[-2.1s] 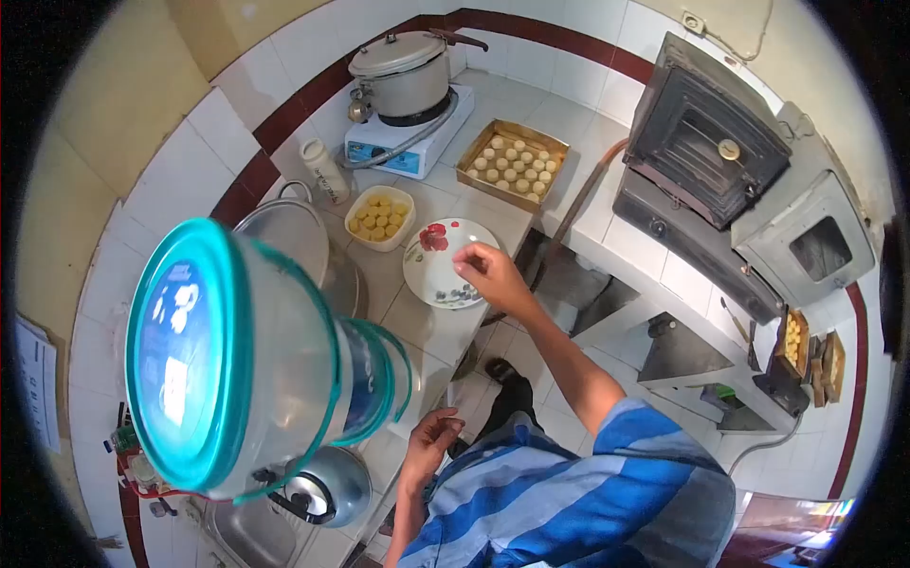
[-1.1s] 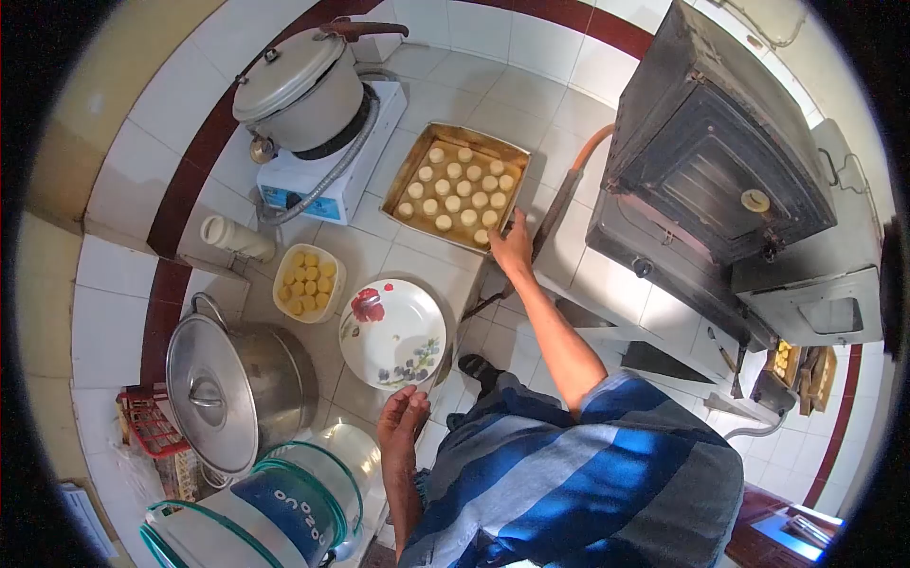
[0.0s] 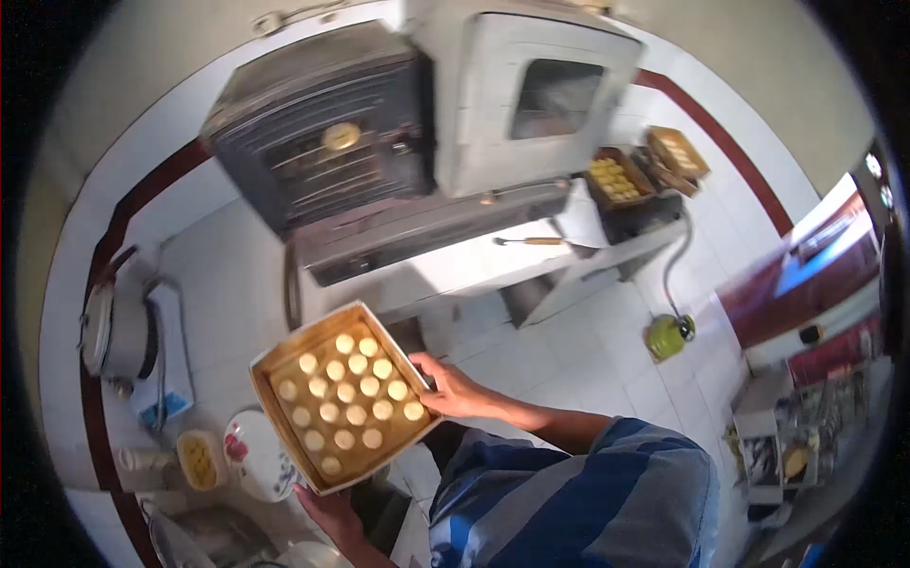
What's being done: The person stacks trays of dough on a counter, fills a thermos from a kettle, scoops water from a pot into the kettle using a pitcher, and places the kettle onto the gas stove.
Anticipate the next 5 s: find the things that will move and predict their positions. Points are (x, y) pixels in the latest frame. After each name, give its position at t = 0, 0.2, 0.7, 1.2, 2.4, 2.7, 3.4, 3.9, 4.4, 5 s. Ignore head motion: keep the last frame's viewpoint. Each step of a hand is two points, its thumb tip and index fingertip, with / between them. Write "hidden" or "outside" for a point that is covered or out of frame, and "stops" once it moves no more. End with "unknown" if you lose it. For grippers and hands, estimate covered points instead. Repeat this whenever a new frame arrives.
square baking tray of pale dough rounds: (346, 398) (437, 404) (636, 326) (712, 248) (699, 145) (687, 143) stops
white paper towel: (580, 217) (580, 217) (580, 217) (580, 217) (580, 217) (580, 217) (580, 217) (591, 203) (636, 236) (638, 294)
left hand: (296, 487)/(309, 465) (399, 477)/(392, 460) (615, 367)/(602, 361) (699, 266)/(684, 268) (691, 164)/(681, 167) (683, 164)/(673, 163) (598, 241)/(592, 253) (604, 226)/(600, 228) (648, 254)/(630, 247) (638, 301)/(621, 298)
right hand: (421, 392)/(409, 358) (513, 408)/(503, 376) (679, 349)/(678, 326) (738, 280)/(738, 263) (721, 168)/(719, 162) (710, 164)/(709, 158) (702, 163)/(698, 159) (670, 201)/(664, 196) (648, 234)/(639, 223) (642, 279)/(631, 283)

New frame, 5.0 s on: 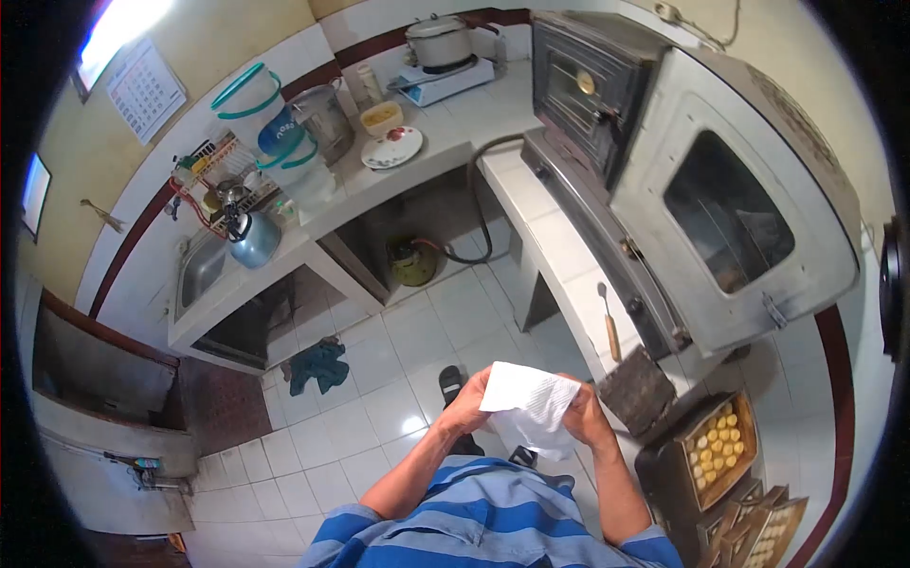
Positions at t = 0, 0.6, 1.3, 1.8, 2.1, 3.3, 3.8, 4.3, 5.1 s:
white paper towel: (530, 403) (373, 237) (370, 134) (378, 113) stops
left hand: (518, 394)/(523, 375) (340, 216)/(362, 221) (353, 141)/(346, 143) (333, 176)/(333, 182) (324, 187)/(325, 193) (343, 192)/(348, 194) (357, 206)/(364, 208) (356, 246)/(363, 248) (366, 254)/(373, 256)
right hand: (547, 405)/(543, 388) (401, 213)/(380, 210) (387, 124)/(390, 110) (391, 103)/(390, 91) (386, 111)/(383, 103) (398, 170)/(400, 160) (408, 197)/(408, 195) (421, 260)/(421, 252) (419, 302)/(419, 294)

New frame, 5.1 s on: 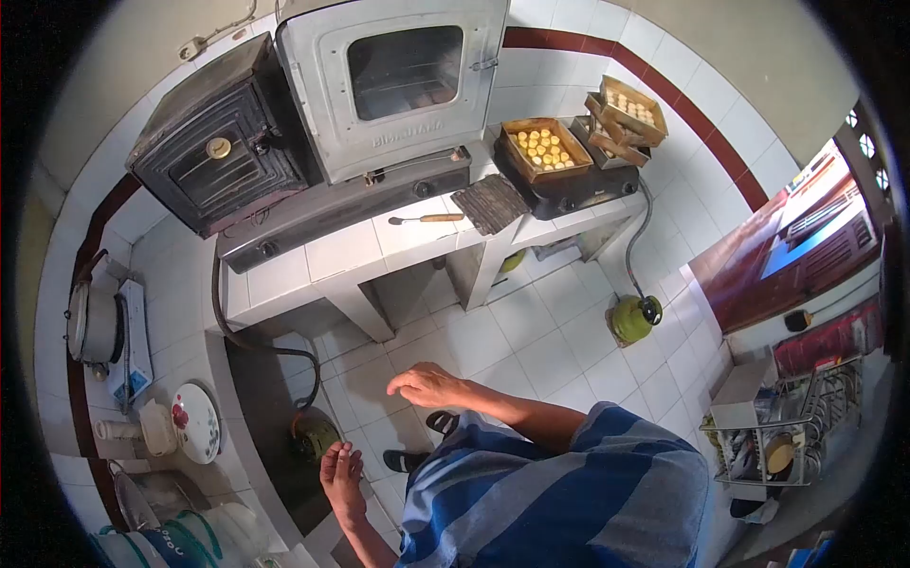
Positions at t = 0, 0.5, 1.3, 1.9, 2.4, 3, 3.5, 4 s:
square baking tray of yellow dough rounds: (545, 149) (545, 149) (545, 149) (545, 149) (529, 137) (544, 185) (355, 309) (264, 314)
left hand: (340, 452)/(341, 446) (331, 471)/(330, 464) (283, 461)/(285, 455) (332, 370)/(334, 367) (349, 337)/(349, 336) (357, 337)/(357, 334) (298, 438)/(301, 432) (454, 538)/(446, 530)
right hand: (401, 388)/(390, 390) (388, 396)/(376, 402) (441, 285)/(436, 279) (532, 179)/(540, 189) (525, 168)/(544, 171) (575, 236)/(588, 222) (447, 344)/(436, 308) (364, 276)/(337, 254)

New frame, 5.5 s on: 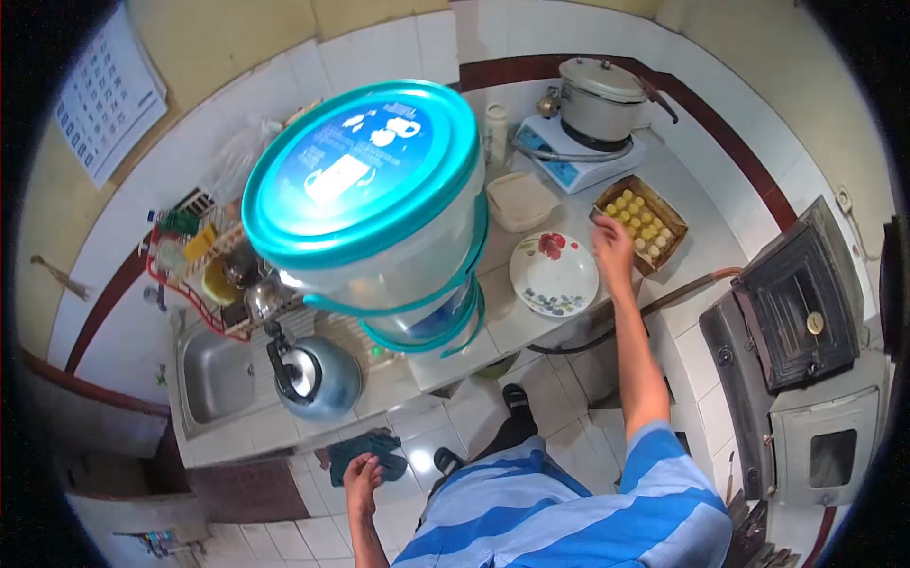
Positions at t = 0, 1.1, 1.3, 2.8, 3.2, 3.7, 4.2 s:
cream thermos bottle: (496, 138) (510, 123) (537, 126) (520, 359) (545, 344) (608, 355) (638, 389)
cream thermos lid: (496, 114) (505, 111) (527, 104) (502, 358) (552, 329) (615, 330) (675, 368)
left hand: (373, 459)/(371, 456) (504, 368)/(495, 355) (540, 329)/(519, 297) (550, 369)/(515, 349) (562, 356)/(536, 335) (626, 374)/(618, 327) (634, 423)/(643, 386)
right hand: (595, 232)/(595, 221) (507, 101)/(505, 94) (530, 93)/(529, 84) (550, 292)/(533, 280) (571, 322)/(572, 302) (641, 337)/(636, 322) (692, 392)/(689, 376)

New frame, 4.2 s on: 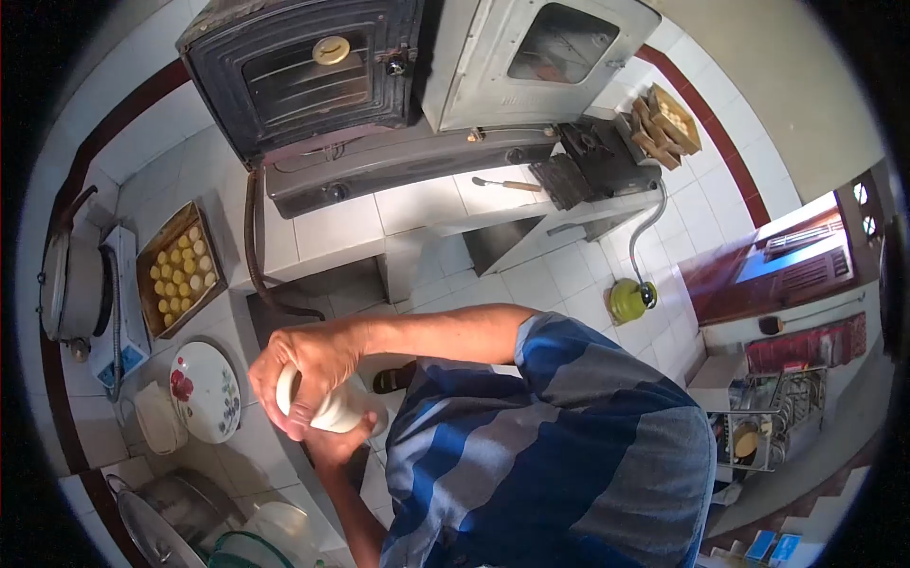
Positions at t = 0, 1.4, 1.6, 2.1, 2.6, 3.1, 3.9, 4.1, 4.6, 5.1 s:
cream thermos bottle: (327, 406) (274, 462) (276, 461) (295, 491) (312, 493) (316, 502) (310, 522) (326, 540) outside outside
cream thermos lid: (294, 389) (219, 492) (230, 481) (184, 381) (191, 341) (197, 472) (193, 476) (193, 476) hidden hidden
left hand: (370, 415)/(328, 383) (295, 457)/(272, 475) (297, 458)/(274, 474) (304, 474)/(282, 487) (315, 472)/(294, 489) (315, 483)/(298, 504) (310, 502)/(292, 533) (321, 525)/(313, 551) outside outside
right hand: (309, 446)/(291, 431) (239, 494)/(215, 500) (241, 469)/(228, 483) (198, 395)/(181, 370) (194, 355)/(193, 322) (211, 479)/(186, 462) (206, 475)/(184, 465) (241, 490)/(234, 486) outside outside

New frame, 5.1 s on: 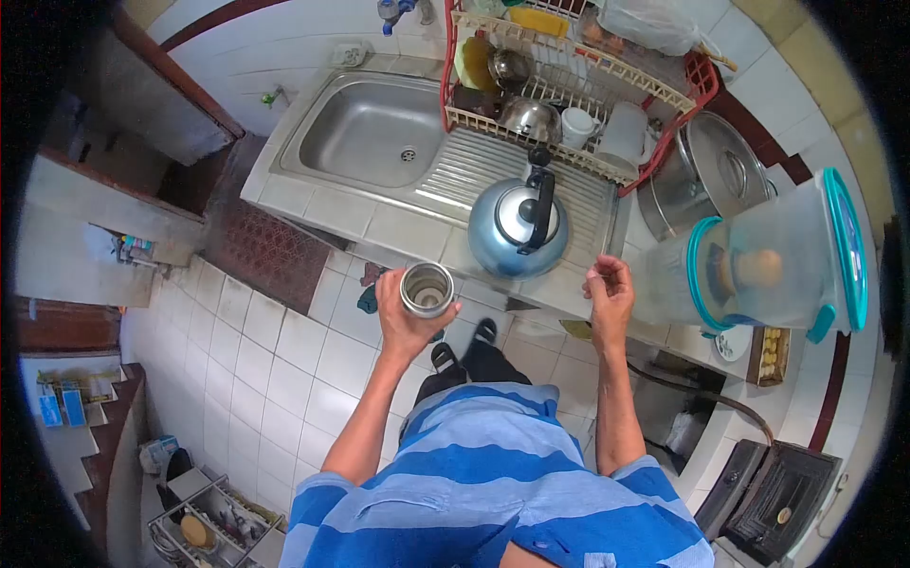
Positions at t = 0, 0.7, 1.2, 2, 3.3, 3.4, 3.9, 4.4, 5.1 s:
cream thermos bottle: (427, 291) (447, 157) (466, 156) stops
blue metal kettle with black handle: (518, 227) (518, 227) (518, 227) (515, 222) (519, 167) (524, 167) (533, 167) (541, 157) (539, 148)
left hand: (458, 305)/(424, 276) (466, 174)/(448, 143) (478, 171)/(467, 140) (455, 180)/(440, 140) (327, 260)/(323, 249) (323, 274)/(321, 267) (319, 296)/(318, 292) stops
right hand: (592, 271)/(599, 258) (586, 243)/(595, 236) (547, 216)/(557, 217) (532, 189)/(548, 190) (452, 73)/(461, 67) (453, 72)/(461, 65) (446, 73)/(455, 67) (440, 74)/(446, 68) (426, 73)/(432, 71)

